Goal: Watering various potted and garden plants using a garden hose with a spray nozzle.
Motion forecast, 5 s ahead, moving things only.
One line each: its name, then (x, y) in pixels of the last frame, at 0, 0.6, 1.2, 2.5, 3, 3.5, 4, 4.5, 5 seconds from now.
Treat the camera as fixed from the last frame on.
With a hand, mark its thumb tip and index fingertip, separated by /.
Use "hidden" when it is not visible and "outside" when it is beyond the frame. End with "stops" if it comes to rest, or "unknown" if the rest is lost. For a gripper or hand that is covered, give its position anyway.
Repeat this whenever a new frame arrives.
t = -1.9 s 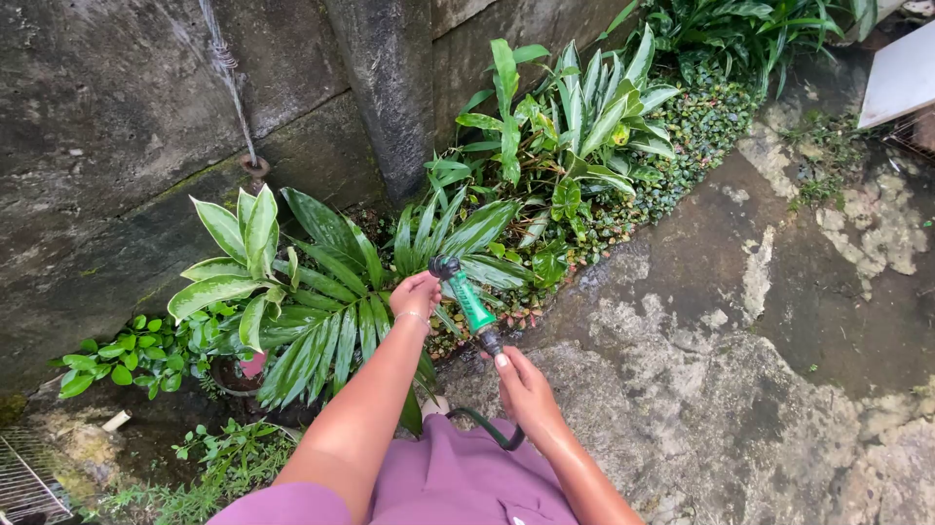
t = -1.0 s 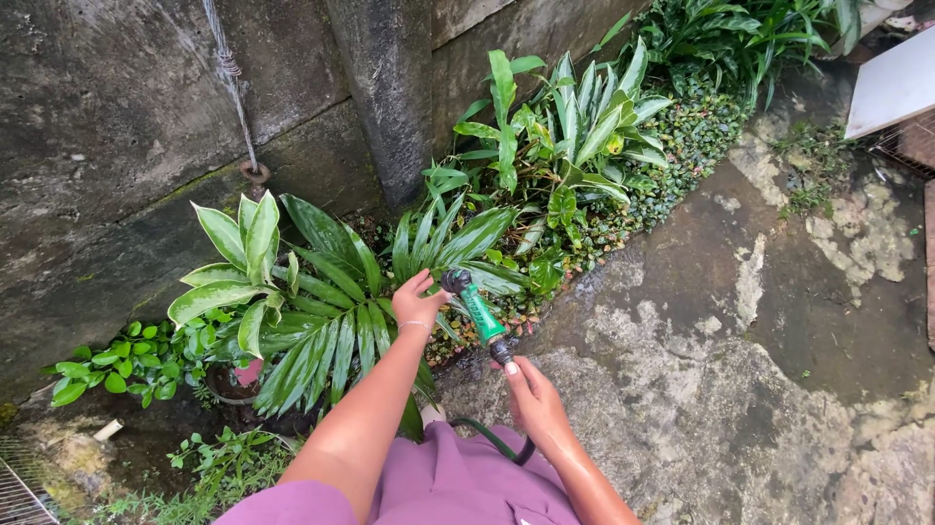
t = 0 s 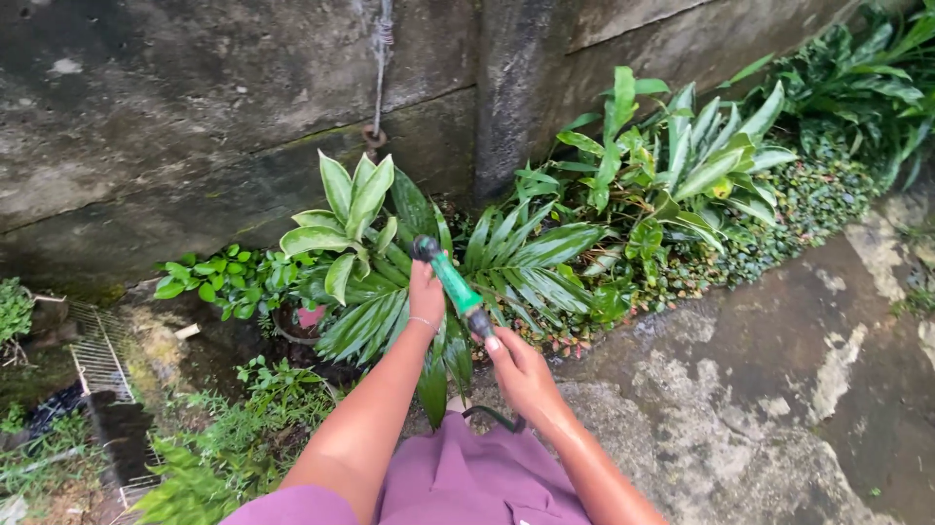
green garden hose with spray nozzle: (454, 284) (398, 245) (409, 239) (482, 284) (542, 310) (563, 321) (549, 319) (491, 306) (457, 308)
left hand: (442, 280)/(433, 246) (390, 265)/(381, 241) (392, 236)/(379, 213) (445, 259)/(451, 250) (513, 296)/(517, 293) (521, 295)/(533, 294) (522, 293)/(524, 284) (478, 289)/(488, 280) (437, 297)/(439, 295)
right hand: (494, 345)/(478, 339) (448, 302)/(438, 295) (448, 298)/(437, 291) (512, 346)/(495, 349) (567, 377)/(544, 373) (585, 386)/(566, 382) (575, 383)/(555, 376) (524, 368)/(510, 364) (497, 364)/(486, 378)

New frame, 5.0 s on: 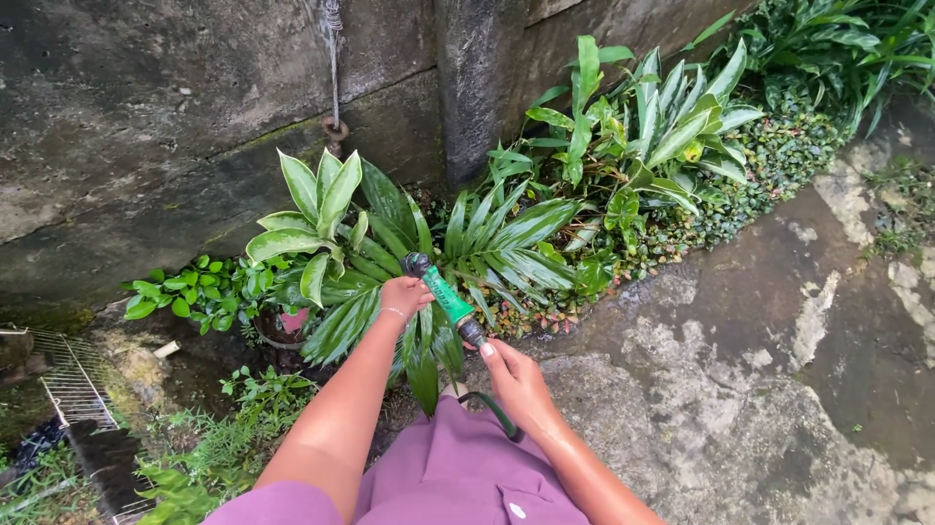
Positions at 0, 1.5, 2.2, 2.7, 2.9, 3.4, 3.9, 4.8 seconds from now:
green garden hose with spray nozzle: (444, 296) (599, 288) (540, 278) (534, 281) (542, 276) (521, 288) (551, 297) (556, 311)
left hand: (425, 287)/(427, 284) (525, 269)/(516, 270) (504, 256)/(507, 246) (489, 233)/(486, 220) (499, 239)/(497, 228) (483, 235)/(496, 244) (504, 274)/(511, 265) (509, 292)/(512, 282)
right hand: (488, 350)/(478, 364) (598, 355)/(587, 339) (559, 347)/(558, 327) (558, 347)/(545, 339) (562, 346)/(551, 333) (551, 352)/(540, 343) (578, 357)/(561, 352) (587, 368)/(565, 364)

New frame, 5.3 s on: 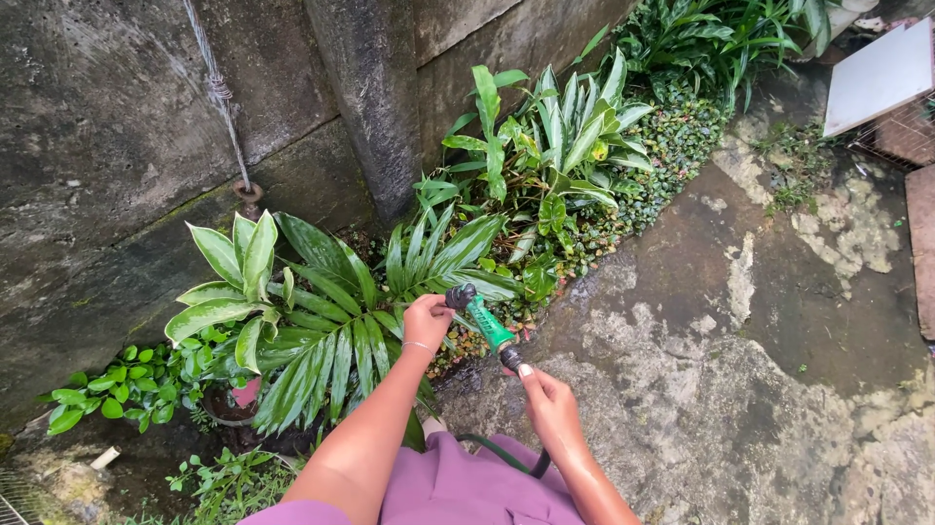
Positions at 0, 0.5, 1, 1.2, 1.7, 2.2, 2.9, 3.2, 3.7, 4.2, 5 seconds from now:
green garden hose with spray nozzle: (486, 322) (480, 319) (468, 319) (459, 314) (440, 304) (456, 284) (321, 264) (277, 272) (250, 309) (288, 318) (293, 365)
left hand: (449, 315)/(451, 304) (445, 312)/(451, 301) (437, 305)/(445, 295) (434, 303)/(439, 296) (409, 282)/(411, 273) (432, 274)/(433, 266) (316, 286)/(316, 274) (298, 303)/(296, 287) (278, 322)/(275, 311) (253, 373)/(248, 365) (271, 362)/(278, 349)
right hand: (526, 374)/(507, 372) (518, 372)/(501, 370) (505, 371)/(492, 369) (497, 364)/(481, 363) (480, 358)/(471, 380) (486, 348)/(481, 336) (378, 315)/(372, 304) (340, 314)/(332, 308) (316, 340)/(317, 334) (345, 353)/(342, 349) (350, 388)/(343, 398)

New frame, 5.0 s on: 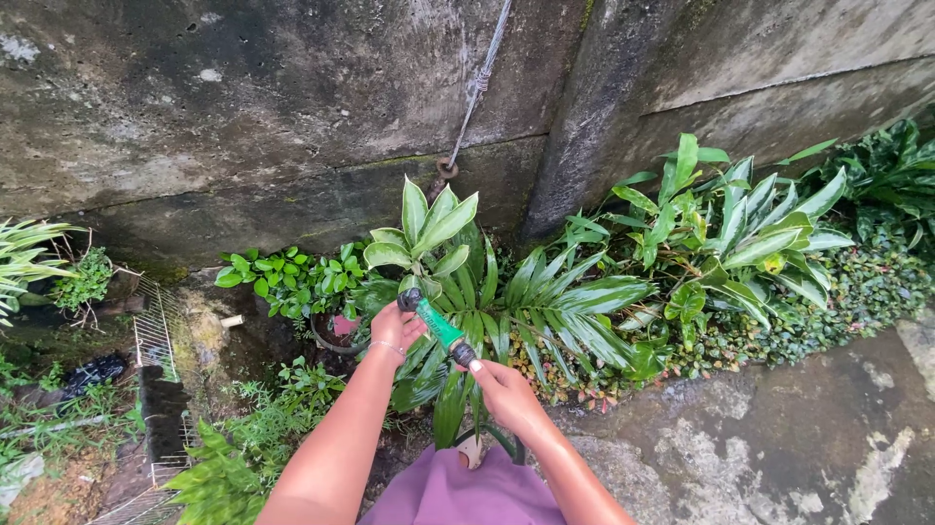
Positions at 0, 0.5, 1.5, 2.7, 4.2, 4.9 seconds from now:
green garden hose with spray nozzle: (437, 322) (466, 313) (487, 329) (579, 319) (586, 324) (577, 321)
left hand: (401, 307)/(408, 299) (422, 331)/(425, 286) (455, 275)/(461, 269) (533, 289)/(540, 276) (537, 293)/(539, 277) (530, 293)/(535, 278)
right hand: (476, 366)/(461, 371) (500, 363)/(481, 363) (540, 378)/(550, 403) (600, 386)/(573, 373) (601, 383)/(574, 373) (591, 383)/(565, 372)

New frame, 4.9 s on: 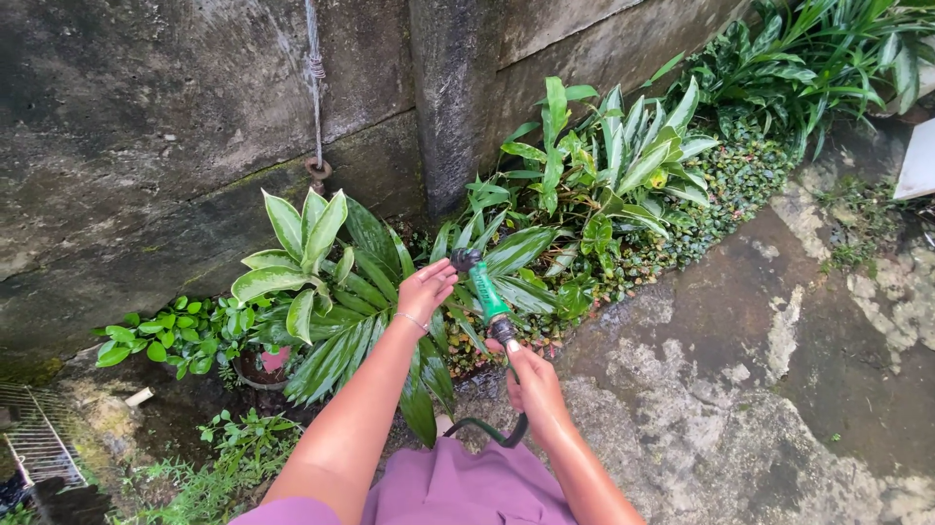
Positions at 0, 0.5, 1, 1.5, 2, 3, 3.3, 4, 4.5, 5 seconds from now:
green garden hose with spray nozzle: (486, 292) (436, 303) (409, 299) (458, 286) (471, 289) (532, 278) (546, 270) (513, 274) (417, 239) (361, 256)
left hand: (443, 277)/(445, 261) (411, 281)/(417, 280) (381, 294)/(380, 278) (390, 286)/(391, 271) (420, 276)/(421, 260) (464, 273)/(471, 254) (477, 267)/(482, 252) (471, 262)/(474, 244) (352, 268)/(346, 251) (347, 267)/(348, 262)
right hand: (513, 347)/(490, 343) (479, 348)/(457, 350) (452, 349)/(429, 350) (489, 335)/(464, 335) (509, 342)/(492, 354) (552, 341)/(531, 332) (550, 320)/(541, 294) (527, 309)/(517, 305) (426, 275)/(421, 273) (377, 288)/(374, 287)

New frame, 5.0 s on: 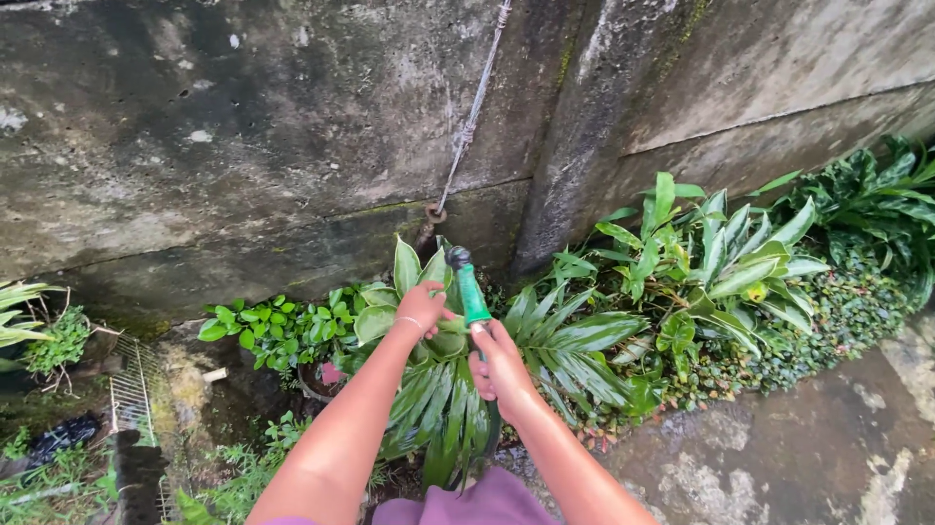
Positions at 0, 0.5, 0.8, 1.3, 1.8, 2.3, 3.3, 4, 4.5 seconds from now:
green garden hose with spray nozzle: (469, 292) (439, 344) (506, 320) (663, 332) (625, 365) (637, 408) (621, 407) stops
left hand: (439, 296)/(439, 290) (443, 312)/(446, 310) (441, 325)/(448, 322) (451, 312)/(462, 311) (547, 356)/(565, 340) (562, 398)/(587, 392) (572, 369)/(578, 365) stops
right hand: (478, 326)/(471, 323) (468, 377)/(456, 362) (511, 357)/(501, 346) (646, 367)/(662, 357) (638, 423)/(645, 394) (642, 462)/(652, 428) (628, 467)/(640, 432) stops

